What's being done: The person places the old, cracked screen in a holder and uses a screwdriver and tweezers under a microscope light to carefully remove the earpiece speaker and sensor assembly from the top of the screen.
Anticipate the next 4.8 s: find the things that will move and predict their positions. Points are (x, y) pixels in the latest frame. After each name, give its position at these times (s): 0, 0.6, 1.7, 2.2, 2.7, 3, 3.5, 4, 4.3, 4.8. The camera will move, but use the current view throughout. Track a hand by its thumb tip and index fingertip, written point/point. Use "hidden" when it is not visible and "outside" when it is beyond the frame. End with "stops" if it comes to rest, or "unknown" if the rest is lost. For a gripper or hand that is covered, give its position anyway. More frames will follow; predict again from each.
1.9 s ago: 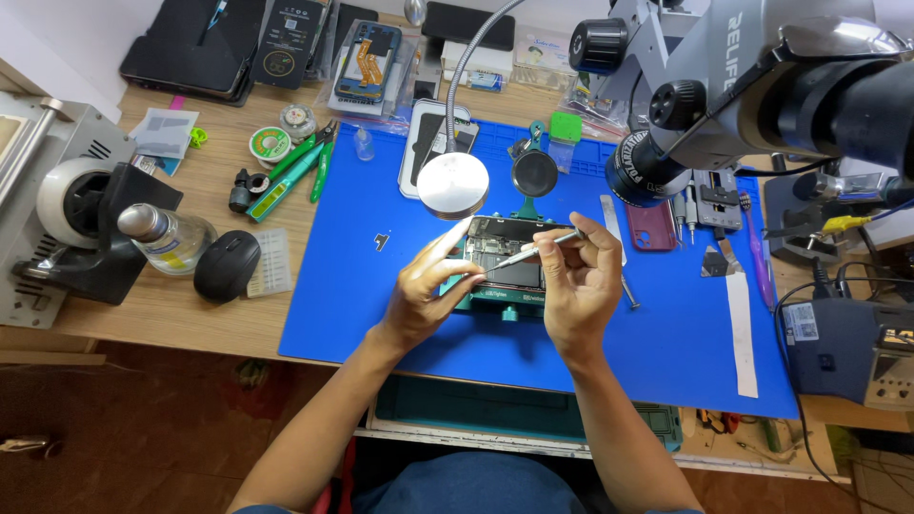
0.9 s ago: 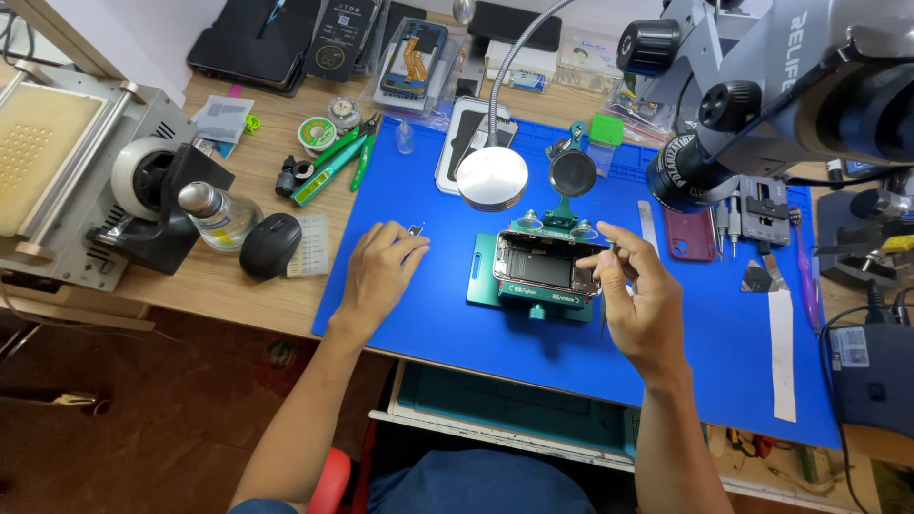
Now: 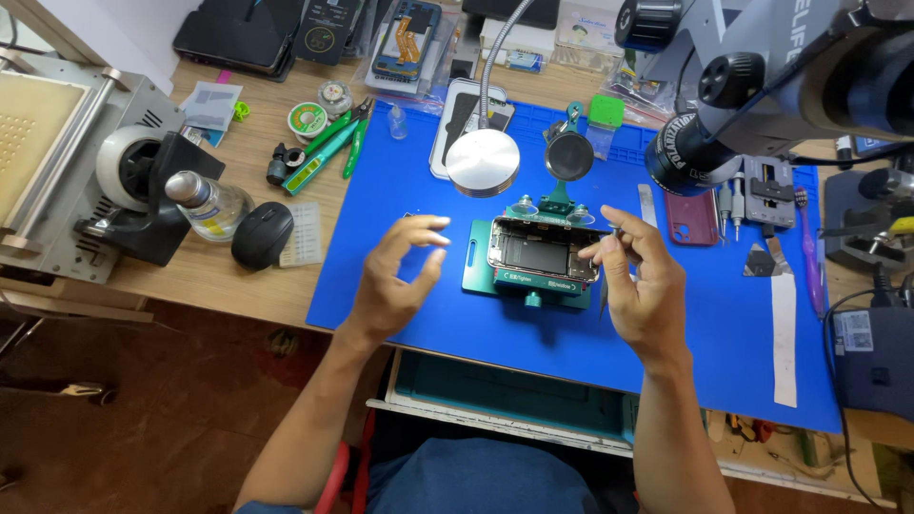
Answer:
silver precision screwdriver: (614, 246) (674, 271) (650, 247) (652, 247) (659, 245) (650, 239) (646, 239) (688, 251) (643, 250) (630, 253)
left hand: (441, 256)/(449, 244) (511, 262)/(513, 215) (528, 280)/(511, 214) (528, 281)/(511, 214) (529, 281)/(513, 214) (529, 281)/(512, 214) (529, 281)/(512, 214) (518, 270)/(510, 216) (497, 239)/(504, 215) (508, 222)/(507, 211)
right hand: (613, 248)/(606, 220) (688, 271)/(695, 245) (646, 260)/(708, 233) (651, 257)/(708, 235) (653, 255)/(714, 238) (647, 251)/(703, 231) (652, 245)/(688, 229) (694, 255)/(742, 230) (610, 241)/(620, 219) (608, 243)/(608, 238)

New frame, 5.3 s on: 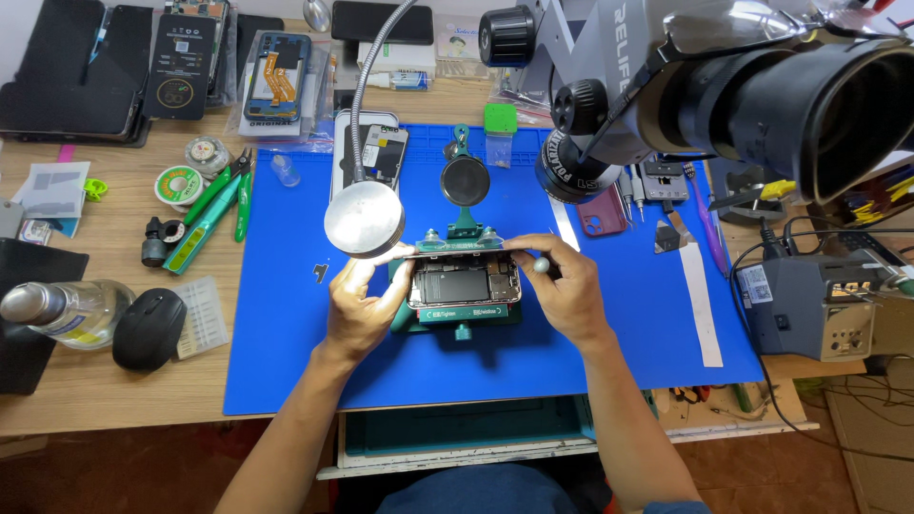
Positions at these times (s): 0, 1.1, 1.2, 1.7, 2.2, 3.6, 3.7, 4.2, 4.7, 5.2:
cracked phone screen: (461, 253) (461, 260) (461, 264) (468, 272) (464, 260) (467, 279) stops
silver precision screwdriver: (544, 267) (540, 274) (541, 276) (544, 287) (548, 272) (541, 298) (541, 299) (537, 306) (535, 307) (576, 248)
left hand: (412, 267)/(408, 260) (416, 283)/(419, 275) (417, 286)/(422, 279) (418, 292)/(421, 285) (417, 277)/(419, 270) (421, 301)/(428, 295) (417, 305)/(426, 296) (413, 314)/(429, 297) stops
right hand: (516, 259)/(511, 251) (516, 264)/(510, 256) (520, 265)/(512, 257) (528, 273)/(513, 265) (520, 259)/(514, 254) (530, 279)/(514, 275) (532, 282)/(516, 277) (542, 291)/(519, 284) (541, 290)/(519, 284) (579, 272)/(567, 264)

